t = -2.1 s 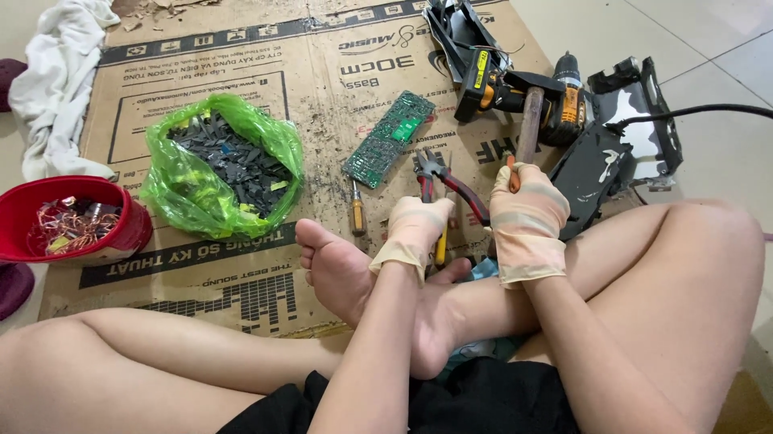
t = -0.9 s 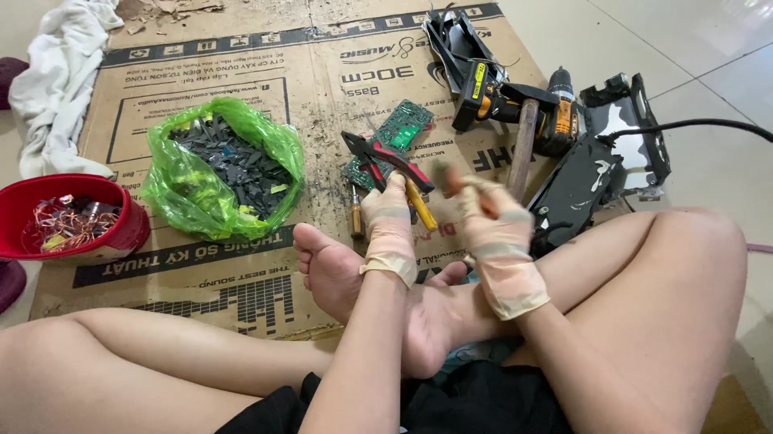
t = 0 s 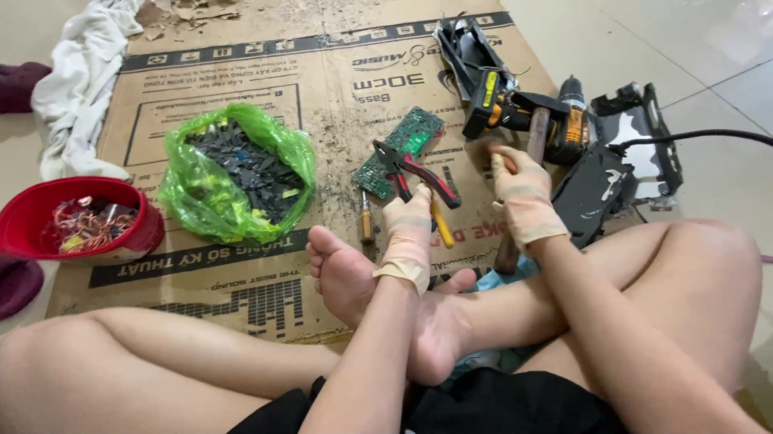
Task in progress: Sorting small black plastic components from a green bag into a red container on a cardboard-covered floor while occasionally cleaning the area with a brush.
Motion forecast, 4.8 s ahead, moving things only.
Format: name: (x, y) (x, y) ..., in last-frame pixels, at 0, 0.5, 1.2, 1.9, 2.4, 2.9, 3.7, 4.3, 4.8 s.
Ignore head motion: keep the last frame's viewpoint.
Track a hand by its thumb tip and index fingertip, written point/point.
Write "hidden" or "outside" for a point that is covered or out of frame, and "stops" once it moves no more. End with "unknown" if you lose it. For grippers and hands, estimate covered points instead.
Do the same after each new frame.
red and black pliers: (405, 169) (414, 241) stops
yellow utility knife: (440, 221) (469, 250) stops
orange-handled brush: (501, 157) (517, 138) (516, 146) (468, 191) (398, 185) (379, 226) (356, 185) (346, 182) (373, 218)
green circuit board: (402, 145) (402, 145) (429, 139) (498, 187) stops
amber-handled screwdriver: (366, 218) (366, 218) (362, 200) (359, 186) (320, 198) (269, 213) (219, 205) (218, 208) (236, 207)
pile of dark debris: (337, 188) (337, 188) (337, 188) (337, 188) (337, 188) (336, 213) (331, 222) (335, 213) (331, 211)
left hand: (429, 187)/(425, 200) (467, 197)/(450, 200) (421, 177)/(384, 174) (398, 214)/(381, 212) (320, 193)/(323, 200) (248, 216)/(277, 233) (201, 216)/(237, 224) (203, 219)/(237, 225) (220, 217)/(249, 225)
right hand: (500, 153)/(503, 150) (541, 134)/(537, 136) (545, 151)/(544, 150) (472, 179)/(479, 184) (405, 160)/(407, 166) (373, 214)/(381, 214) (363, 160)/(372, 164) (357, 164)/(364, 169) (364, 195)/(379, 194)

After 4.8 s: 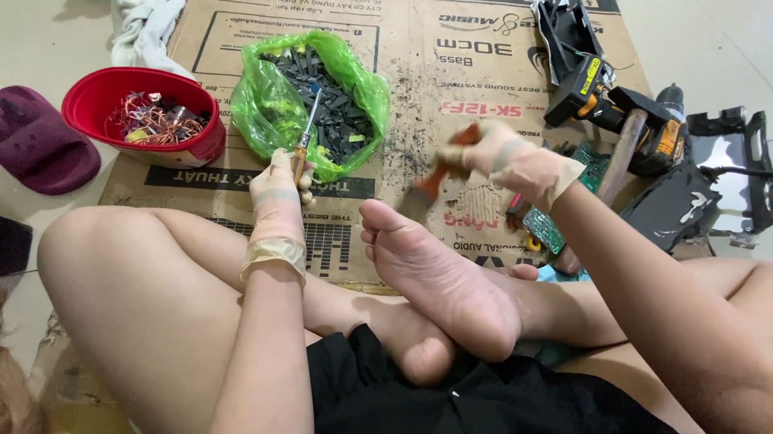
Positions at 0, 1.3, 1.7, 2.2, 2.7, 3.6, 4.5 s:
orange-handled brush: (435, 178) (491, 169) (492, 124) (461, 130) (470, 135) (449, 76) (443, 50)
amber-handled screwdriver: (303, 140) (315, 151) (322, 149) (330, 158) (328, 155) (329, 159) (337, 162)
pile of dark debris: (413, 157) (416, 156) (409, 148) (411, 155) (409, 152) (396, 148) (407, 155)
left hand: (279, 149)/(304, 163) (289, 161)/(316, 174) (296, 159)/(321, 173) (308, 163)/(328, 175) (303, 166)/(325, 176) (306, 166)/(326, 175) (315, 170)/(336, 185)
right hand: (433, 153)/(444, 156) (495, 141)/(486, 142) (509, 104)/(509, 103) (461, 117)/(469, 120) (464, 133)/(464, 127) (447, 92)/(437, 80) (441, 50)/(445, 47)

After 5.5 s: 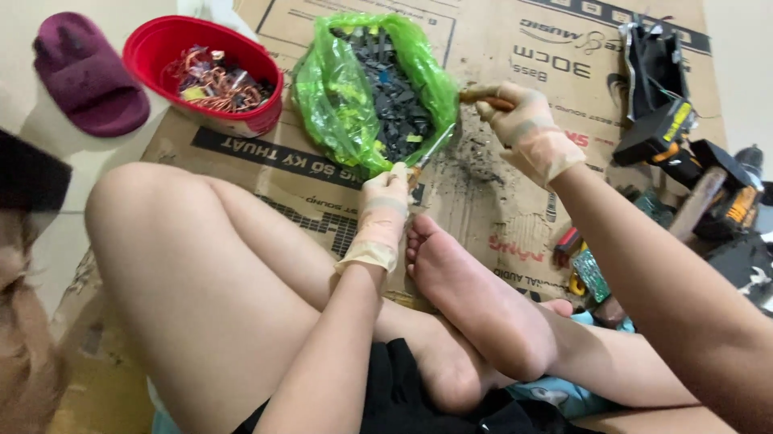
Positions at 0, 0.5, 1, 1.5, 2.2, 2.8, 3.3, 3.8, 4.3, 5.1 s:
orange-handled brush: (483, 99) (525, 88) (475, 157) (482, 192) (482, 205) (494, 190) (557, 95) (512, 115) (501, 89) (536, 57)
amber-handled screwdriver: (420, 164) (420, 168) (413, 160) (397, 151) (399, 154) stops
left hand: (399, 167)/(409, 184) (397, 171)/(404, 179) (389, 164)/(401, 175) (373, 159)/(392, 172) (375, 160)/(389, 171) (376, 161)/(394, 172) stops
right hand: (479, 112)/(473, 95) (533, 104)/(527, 85) (473, 177)/(486, 169) (507, 167)/(506, 171) (494, 187)/(499, 188) (525, 165)/(521, 172) (577, 98)/(566, 91) (528, 114)/(516, 102) (512, 100)/(499, 88) (547, 63)/(539, 51)

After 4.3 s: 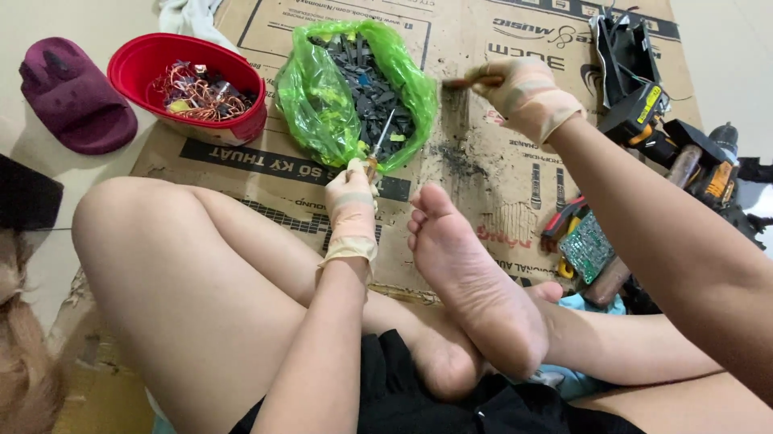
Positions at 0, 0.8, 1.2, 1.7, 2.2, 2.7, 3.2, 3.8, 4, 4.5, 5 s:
orange-handled brush: (471, 82) (502, 47) (475, 98) (469, 125) (482, 191) (502, 215) (450, 191) (449, 175) (462, 155) (472, 151) (488, 143)
pile of dark debris: (457, 162) (458, 160) (457, 159) (459, 165) (464, 162) (468, 164) (467, 158) (462, 149) (459, 167) (471, 171) (476, 175)
right hand: (482, 91)/(469, 80) (513, 52)/(504, 41) (488, 71)/(485, 75) (483, 117)/(481, 106) (507, 165)/(506, 169) (515, 182)/(522, 201) (470, 172)/(470, 177) (468, 161)/(468, 171) (496, 141)/(504, 155) (500, 134)/(505, 144) (509, 124)/(510, 136)

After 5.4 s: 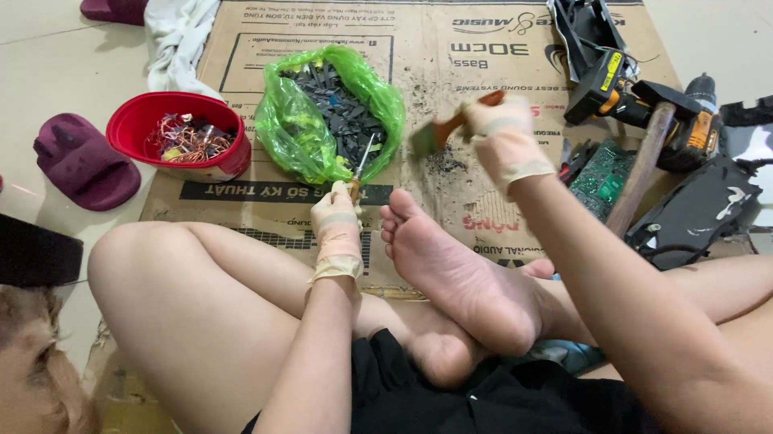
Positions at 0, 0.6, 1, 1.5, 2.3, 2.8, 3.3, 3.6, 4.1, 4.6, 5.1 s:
orange-handled brush: (447, 127) (467, 117) (468, 137) (475, 151) (498, 181) (518, 165) (442, 141) (471, 123) (495, 115) (499, 138) (499, 138)
pile of dark debris: (444, 162) (440, 156) (438, 157) (434, 159) (432, 161) (431, 162) (425, 158) (426, 160) (426, 160) (414, 166) (414, 166)
right hand: (471, 101)/(469, 113) (483, 124)/(473, 109) (479, 150)/(468, 133) (471, 162)/(469, 147) (486, 188)/(492, 179) (546, 142)/(546, 146) (459, 104)/(464, 113) (481, 100)/(487, 104) (494, 143)/(475, 119) (411, 168)/(439, 160) (413, 155)/(431, 155)

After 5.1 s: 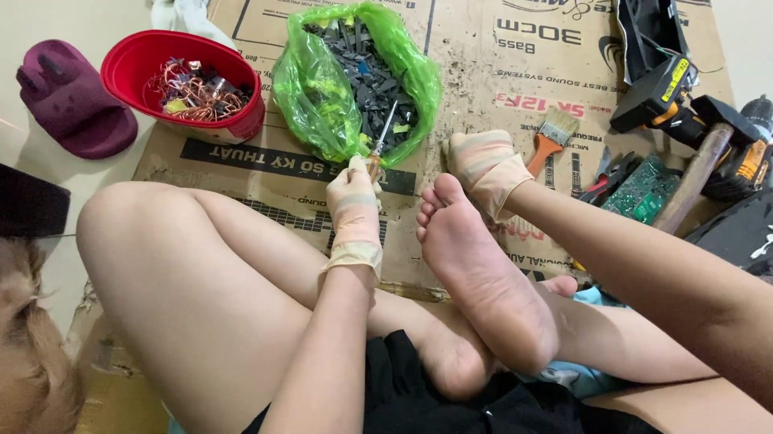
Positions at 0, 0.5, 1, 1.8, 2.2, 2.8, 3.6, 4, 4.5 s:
amber-handled screwdriver: (379, 145) (370, 144) (356, 137) (355, 138) (354, 140) (353, 142) (350, 136) (346, 137) (353, 139)
left hand: (355, 160)/(374, 170) (346, 160)/(370, 167) (333, 155)/(356, 160) (336, 158)/(363, 162) (332, 158)/(360, 161) (331, 158)/(356, 162) (330, 156)/(354, 162) (326, 155)/(349, 159) (333, 159)/(362, 160)
right hand: (452, 142)/(470, 144) (458, 114)/(466, 124) (382, 47)/(393, 99) (455, 108)/(468, 114) (438, 147)/(453, 141) (452, 172)/(463, 159) (426, 98)/(438, 102) (388, 86)/(400, 118) (459, 121)/(468, 135)

